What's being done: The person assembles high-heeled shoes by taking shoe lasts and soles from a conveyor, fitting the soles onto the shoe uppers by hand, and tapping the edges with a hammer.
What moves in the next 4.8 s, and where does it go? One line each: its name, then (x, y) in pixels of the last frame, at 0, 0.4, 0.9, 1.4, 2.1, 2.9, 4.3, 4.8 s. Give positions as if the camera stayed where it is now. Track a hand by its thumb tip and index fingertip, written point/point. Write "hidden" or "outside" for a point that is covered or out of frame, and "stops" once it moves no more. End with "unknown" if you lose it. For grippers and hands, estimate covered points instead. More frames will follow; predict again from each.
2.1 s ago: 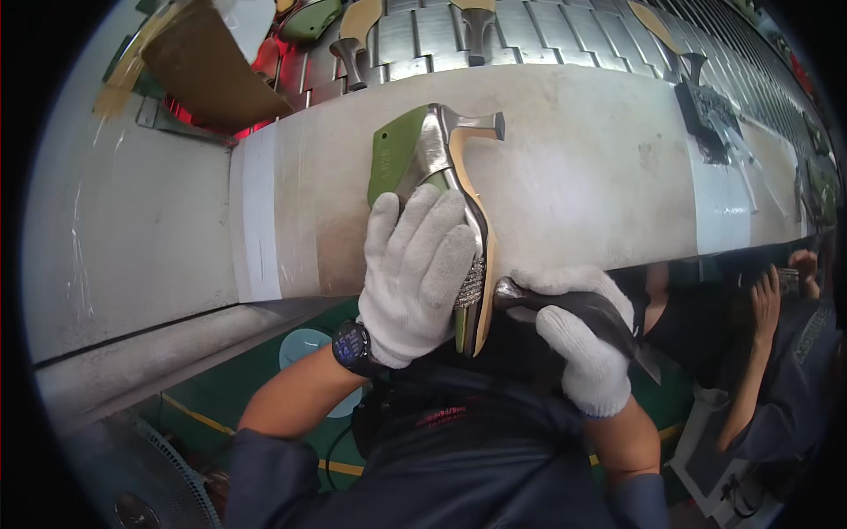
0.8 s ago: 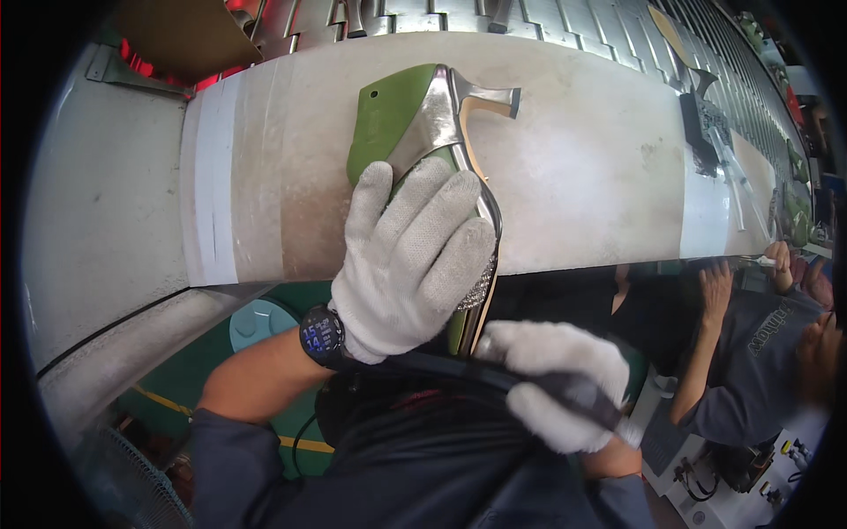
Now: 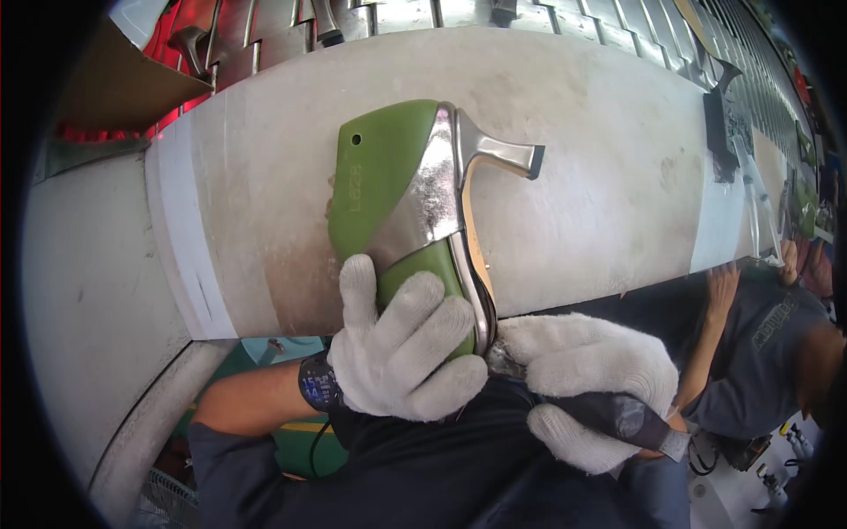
high-heeled shoe on green last: (421, 238) (425, 241) (432, 236) (443, 242) (449, 263) (443, 258) (494, 348) (468, 385)
cobbler's hammer: (602, 410) (620, 294) (603, 193) (605, 180) (627, 293) (612, 378) (590, 200) (590, 200)
left hand: (465, 339)/(454, 363) (472, 343)/(476, 365) (473, 337)/(479, 343) (442, 274)/(441, 170) (454, 275)/(511, 224) (453, 275)/(501, 244) (497, 441)/(532, 288) (462, 473)/(469, 325)
right hand: (521, 407)/(523, 380) (558, 339)/(542, 283) (553, 178)/(514, 150) (579, 140)/(533, 155) (601, 272)/(581, 253) (566, 384)/(557, 311) (460, 392)/(484, 338) (462, 395)/(496, 354)

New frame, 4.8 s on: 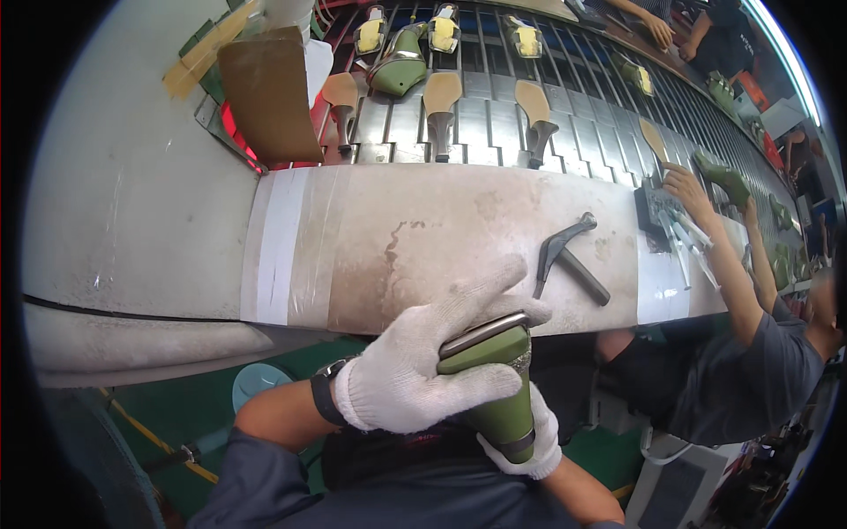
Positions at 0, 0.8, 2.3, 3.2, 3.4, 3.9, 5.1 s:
high-heeled shoe on green last: (495, 384) (499, 341) (499, 111) stops
tan sole with heel: (535, 116) (535, 116) (578, 203) (595, 206) (543, 211) (488, 216) (510, 248)
green last with silver upper: (525, 37) (525, 37) (525, 37) (434, 57) (373, 155) (388, 244) (307, 245)
left hand: (509, 379)/(514, 266) (485, 257)/(504, 249) (534, 49)/(500, 20) (433, 88)/(399, 52) (360, 216)/(332, 141) (361, 305)/(312, 242) (281, 190)/(274, 155)
right hand: (478, 432)/(513, 378) (517, 431)/(541, 360) (594, 234)/(580, 219) (586, 237)/(577, 208) (506, 257)/(507, 235) (521, 262)/(530, 226) (540, 303)/(538, 293)

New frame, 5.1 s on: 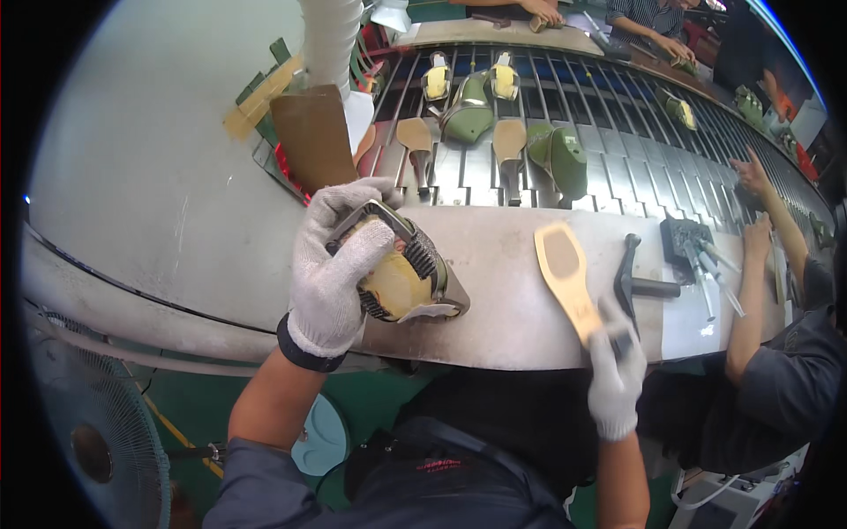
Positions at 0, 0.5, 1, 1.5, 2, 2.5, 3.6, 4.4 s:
tan sole with heel: (572, 284) (588, 339) (553, 248) stops
green last with silver upper: (400, 268) (462, 278) (492, 281) (500, 286) (486, 274) (483, 293) (496, 266) (452, 243)
left hand: (383, 218)/(376, 188) (450, 206)/(479, 181) (520, 239)/(549, 217) (528, 280)/(567, 242) (516, 232)/(530, 204) (508, 277)/(515, 220) (509, 206)/(517, 178) (448, 180)/(461, 155)
right hand: (596, 335)/(595, 326) (591, 328)/(579, 321) (550, 309)/(551, 267) (560, 333)/(547, 304) (561, 318)/(590, 291) (521, 316)/(544, 288) (548, 299)/(554, 247) (494, 236)/(491, 234)

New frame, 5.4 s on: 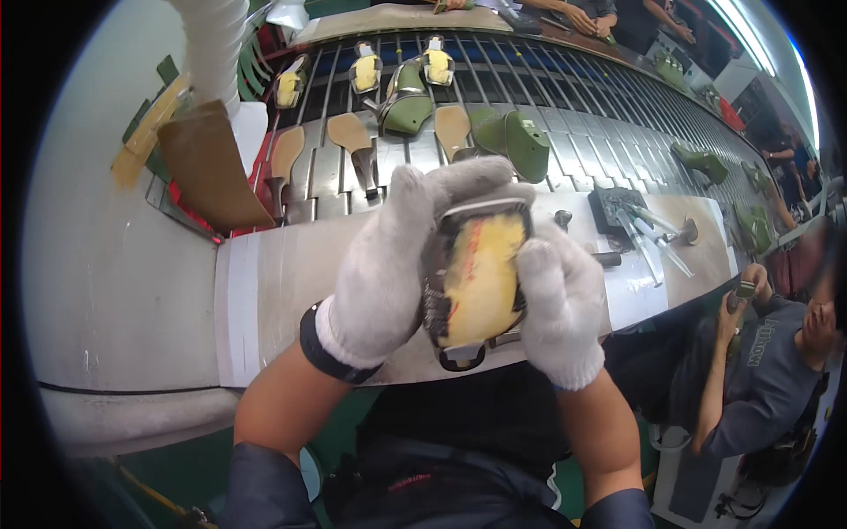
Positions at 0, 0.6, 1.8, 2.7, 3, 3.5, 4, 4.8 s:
tan sole with heel: hidden hidden (477, 251) (467, 255) (483, 290) (485, 373) (447, 380) (435, 385)
green last with silver upper: (476, 280) (424, 270) (374, 267) (363, 252) (358, 255) (366, 278) (404, 305) (404, 350)
left hand: (389, 149)/(495, 171) (396, 196)/(439, 154) (301, 178)/(355, 154) (304, 173)/(349, 141) (299, 176)/(343, 145) (334, 230)/(360, 165) (399, 308)/(438, 233) (434, 438)/(461, 294)
right hand: (522, 235)/(494, 242) (475, 241)/(477, 230) (459, 284)/(464, 299) (469, 324)/(484, 293) (495, 357)/(506, 328) (473, 389)/(467, 377) (433, 391)/(412, 379) (429, 406)/(410, 392)

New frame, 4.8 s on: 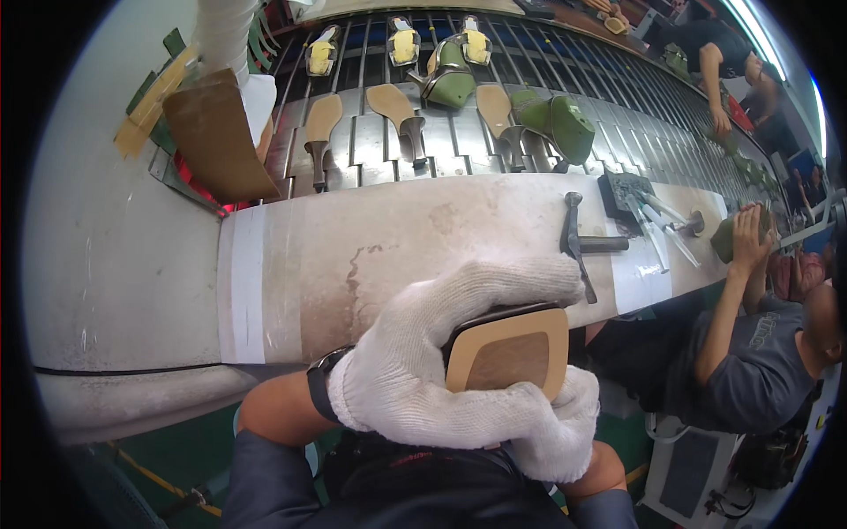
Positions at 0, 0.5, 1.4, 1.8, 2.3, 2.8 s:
tan sole with heel: (510, 360) (525, 340) (558, 283) (563, 268) (456, 360) (351, 372)
green last with silver upper: (483, 324) (483, 312) (491, 284) (496, 286) (425, 304) (377, 323)
left hand: (532, 412)/(548, 268) (539, 385)/(559, 226) (496, 132)/(557, 152) (538, 210)/(549, 139) (381, 324)/(455, 238) (299, 291)/(339, 282)
right hand: (500, 381)/(476, 369) (530, 350)/(496, 332) (566, 253)/(529, 248) (568, 231)/(536, 231) (493, 362)/(484, 355) (367, 402)/(384, 381)

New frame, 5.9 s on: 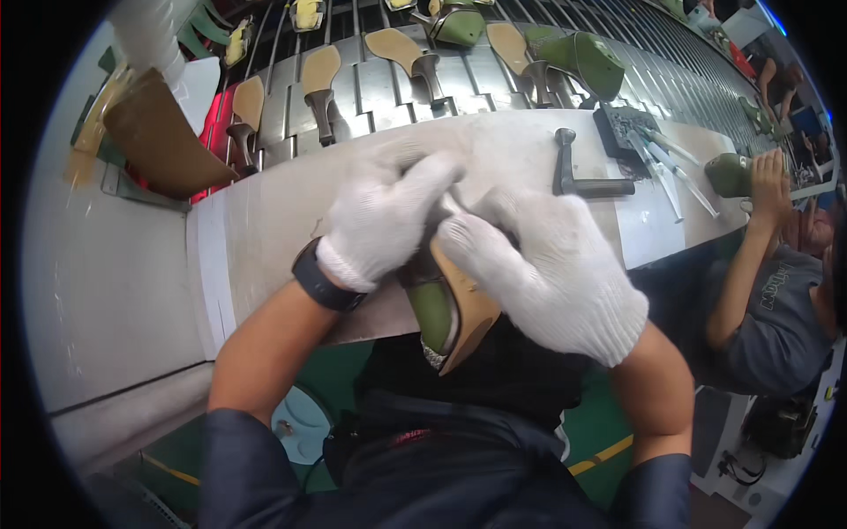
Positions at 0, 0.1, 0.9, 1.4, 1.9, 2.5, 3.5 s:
tan sole with heel: (470, 298) (488, 289) (491, 287) (496, 291) (497, 279) (442, 242) (440, 329)
green last with silver upper: (434, 298) (450, 291) (450, 300) (453, 304) (455, 300) (427, 274) (435, 282)
left hand: (438, 158)/(454, 176) (477, 157)/(479, 181) (479, 171)/(481, 174) (486, 171)/(487, 169) (488, 171)/(488, 162) (393, 277)/(356, 213) (437, 352)/(415, 287)
right hand: (470, 215)/(482, 225) (474, 212)/(504, 224) (467, 251)/(478, 216) (458, 267)/(461, 213) (485, 294)/(489, 218) (457, 259)/(461, 194) (445, 340)/(439, 241)

